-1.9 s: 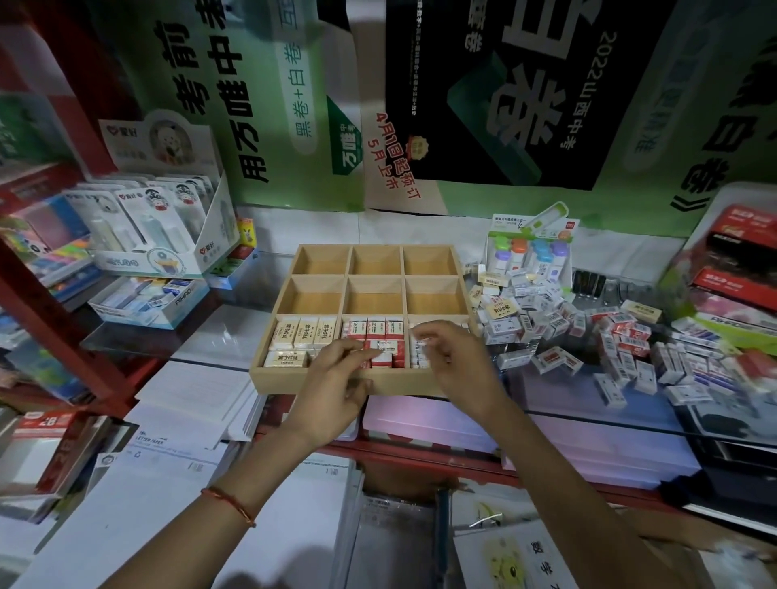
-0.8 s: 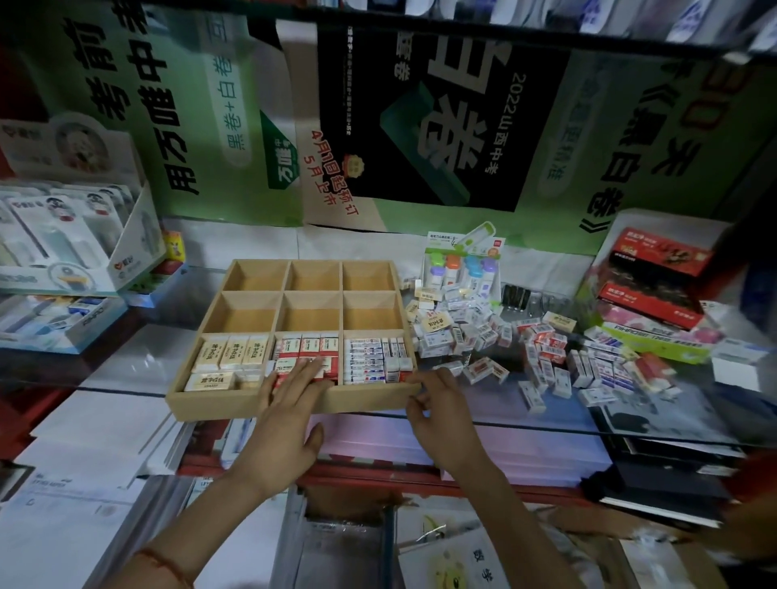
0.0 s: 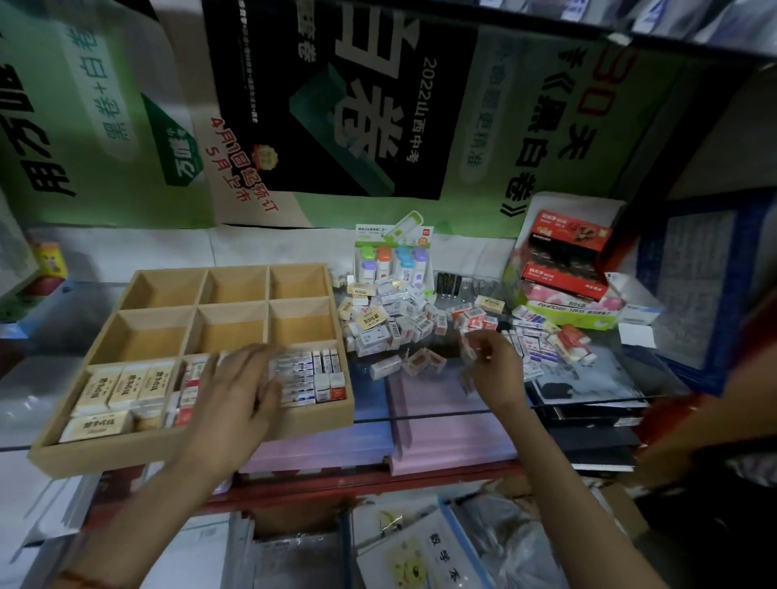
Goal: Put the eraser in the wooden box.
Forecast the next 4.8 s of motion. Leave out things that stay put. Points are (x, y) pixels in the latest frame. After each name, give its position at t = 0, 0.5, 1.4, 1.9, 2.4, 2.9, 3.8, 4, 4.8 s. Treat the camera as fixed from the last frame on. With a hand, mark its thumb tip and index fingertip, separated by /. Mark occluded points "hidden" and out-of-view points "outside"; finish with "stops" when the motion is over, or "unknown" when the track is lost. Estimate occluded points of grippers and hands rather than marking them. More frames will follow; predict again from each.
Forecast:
bunch of blue-and-white erasers: hidden (536, 339) (536, 339) (532, 344) (549, 336) (308, 323) (284, 327) (286, 328) (299, 322)
left hand: (275, 375)/(282, 350) (448, 430)/(432, 398) (440, 456)/(436, 386) (438, 466)/(433, 394) (459, 433)/(439, 366) (245, 364)/(254, 343) (239, 365)/(240, 326) (244, 362)/(241, 326) (407, 352)/(396, 342)
right hand: (485, 359)/(469, 340) (529, 353)/(517, 340) (564, 354)/(558, 342) (525, 353)/(544, 342) (533, 346)/(559, 332) (304, 340)/(315, 318) (297, 338)/(293, 327) (288, 341)/(293, 326) (552, 354)/(539, 338)

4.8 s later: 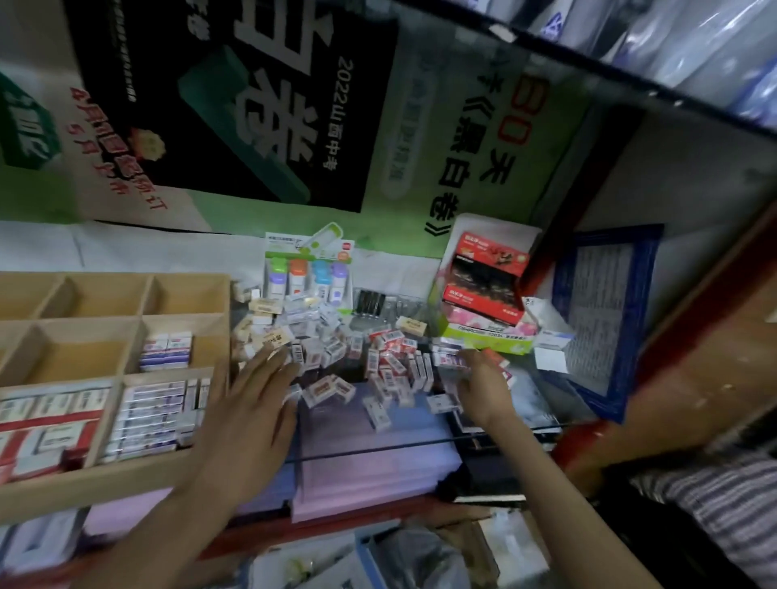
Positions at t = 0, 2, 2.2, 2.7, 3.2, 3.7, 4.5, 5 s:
blue-and-white eraser: hidden (141, 344) (169, 338) (177, 333) (205, 348) (202, 340) (180, 347) (180, 347)
small stack of blue-and-white erasers: (447, 358) (213, 336) (201, 337) (203, 347) (220, 307) (232, 315) (195, 344) (202, 346)
left hand: (294, 384)/(290, 370) (132, 330)/(123, 330) (161, 325)/(158, 317) (152, 329)/(156, 317) (176, 327)/(189, 331) (212, 339)/(214, 349) (105, 355)/(125, 331) (85, 338)/(115, 333)
right hand: (467, 381)/(456, 363) (209, 335)/(211, 350) (202, 327)/(213, 325) (213, 343)/(202, 331) (211, 325)/(213, 273) (218, 339)/(220, 291) (187, 354)/(179, 328) (215, 334)/(212, 324)

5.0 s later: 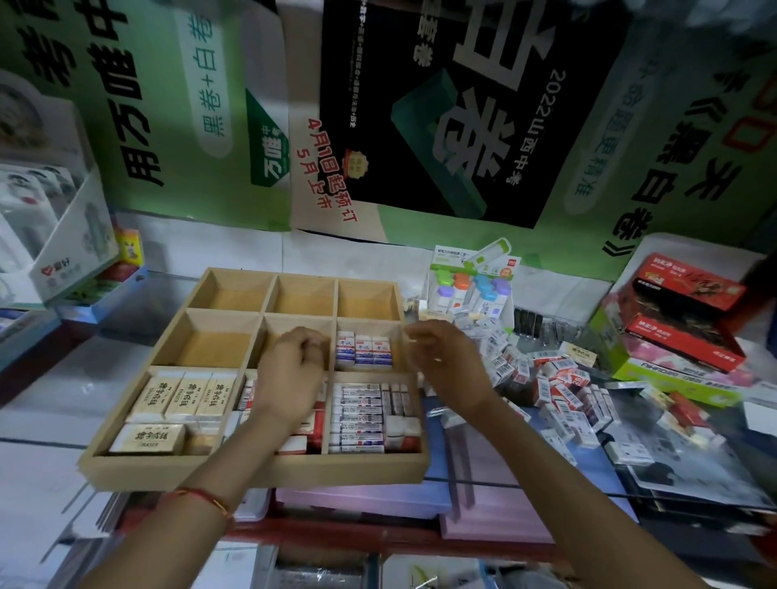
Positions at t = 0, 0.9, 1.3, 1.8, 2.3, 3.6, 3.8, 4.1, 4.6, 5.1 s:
blue-and-white eraser: hidden (614, 389) (616, 389) (629, 405) (634, 413) (361, 345) (357, 339) (367, 340) (365, 346) (365, 346)
white eraser with printed sleeve: (629, 453) (629, 453) (629, 453) (629, 453) (629, 453) (629, 453) (629, 453) (629, 453) (629, 453) (648, 453)
left hand: (311, 336)/(329, 334) (465, 332)/(472, 311) (503, 354)/(509, 322) (512, 372)/(523, 345) (502, 452)/(514, 413) (353, 401)/(332, 354) (354, 393)/(329, 366) (350, 397)/(326, 395) (349, 396)/(326, 390) (336, 394)/(310, 385)
right hand: (410, 345)/(404, 334) (593, 413)/(590, 402) (600, 412)/(599, 400) (627, 427)/(630, 410) (653, 443)/(647, 410) (361, 348)/(360, 337) (364, 349)/(367, 331) (370, 347)/(382, 341) (372, 347)/(374, 330) (659, 455)/(651, 438)

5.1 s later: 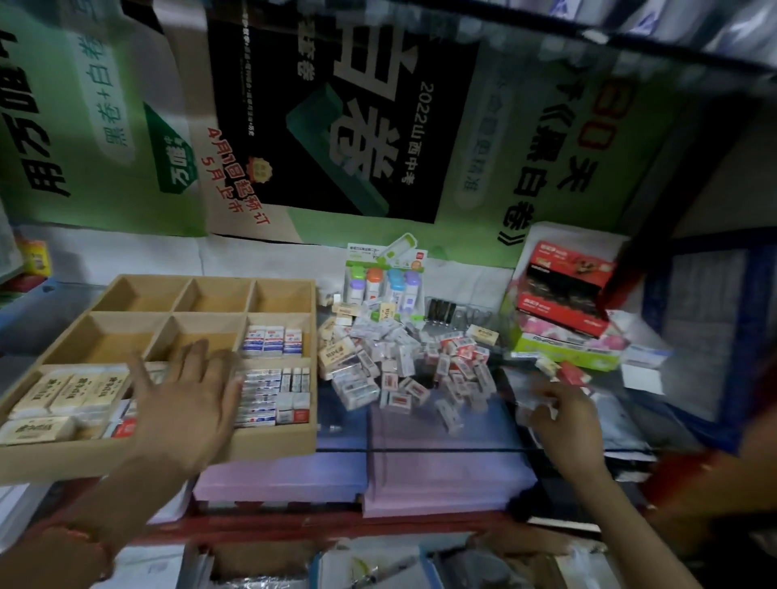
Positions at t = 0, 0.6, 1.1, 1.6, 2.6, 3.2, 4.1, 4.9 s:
blue-and-white eraser: (524, 356) (524, 356) (524, 356) (515, 324) (292, 331) (293, 337) (277, 337) (277, 337)
white eraser with printed sleeve: (534, 413) (509, 386) (508, 387) (508, 387) (508, 387) (508, 387) (508, 387) (515, 386)
left hand: (231, 376)/(212, 373) (349, 377)/(341, 362) (445, 418)/(430, 400) (382, 384)/(382, 364) (205, 381)/(204, 370) (202, 383)/(202, 370) (286, 357)/(272, 337) (463, 433)/(456, 401)
right hand: (539, 412)/(534, 399) (521, 384)/(516, 384) (534, 402)/(529, 362) (525, 330)/(516, 324) (299, 322)/(300, 317) (299, 349)/(297, 335) (511, 396)/(518, 376) (501, 386)/(526, 370)

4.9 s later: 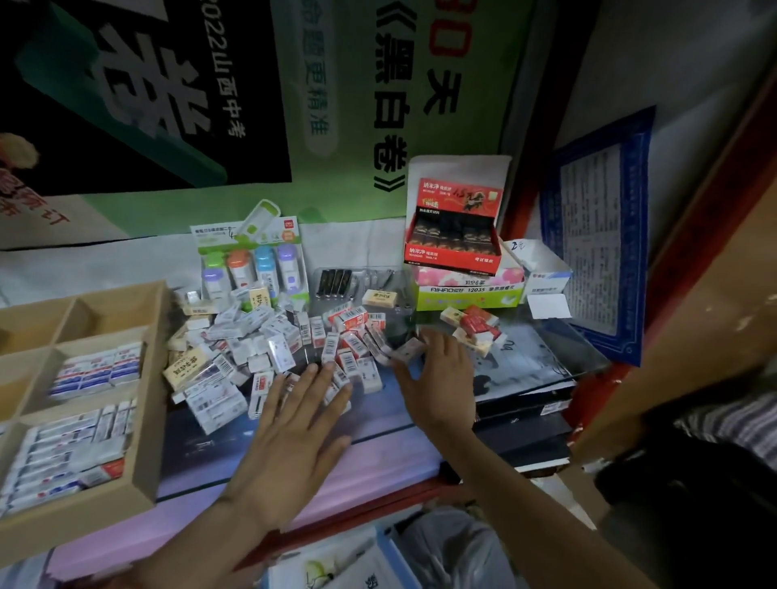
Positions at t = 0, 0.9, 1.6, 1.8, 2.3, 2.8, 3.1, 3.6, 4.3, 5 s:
blue-and-white eraser: hidden hidden hidden hidden hidden (194, 349) (42, 376) outside outside outside
blue-and-white eraser: hidden hidden hidden hidden hidden hidden hidden hidden (115, 336) (19, 373)
left hand: (346, 424)/(344, 384) (242, 483)/(259, 423) (43, 516)/(103, 472) (9, 529)/(75, 483) (67, 522)/(121, 502) (65, 511)/(115, 475) (74, 391)/(66, 365) (1, 396)/(21, 415) outside outside
right hand: (395, 354)/(422, 328) (418, 340)/(433, 326) (189, 380)/(200, 338) (181, 374)/(194, 344) (211, 365)/(178, 343) (209, 354)/(202, 342) (97, 368)/(75, 364) (215, 358)/(194, 373) (104, 344)/(113, 335) outside

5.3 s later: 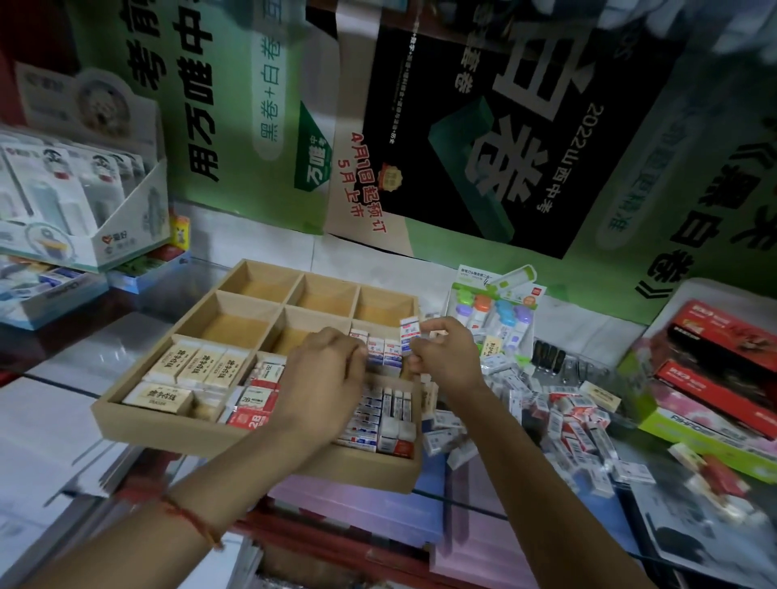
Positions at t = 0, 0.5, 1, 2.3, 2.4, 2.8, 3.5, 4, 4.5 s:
blue-and-white eraser: (410, 336) (376, 347) (376, 349) hidden hidden hidden hidden hidden hidden
blue-and-white eraser: hidden hidden hidden (445, 342) (443, 349) (412, 395) (388, 345) stops
left hand: (362, 343)/(366, 354) (344, 391)/(341, 401) (348, 386)/(344, 391) (438, 346)/(446, 313) (433, 352)/(446, 312) (406, 402)/(431, 355) (365, 347)/(372, 333) (359, 348)/(371, 366) (368, 357)/(370, 358)
right hand: (414, 345)/(416, 332) (377, 354)/(385, 347) (457, 363)/(450, 346) (538, 452)/(554, 427) (555, 441)/(558, 425) (418, 398)/(410, 393) (395, 341)/(407, 349) (394, 366)/(410, 361) (388, 369)/(395, 347)

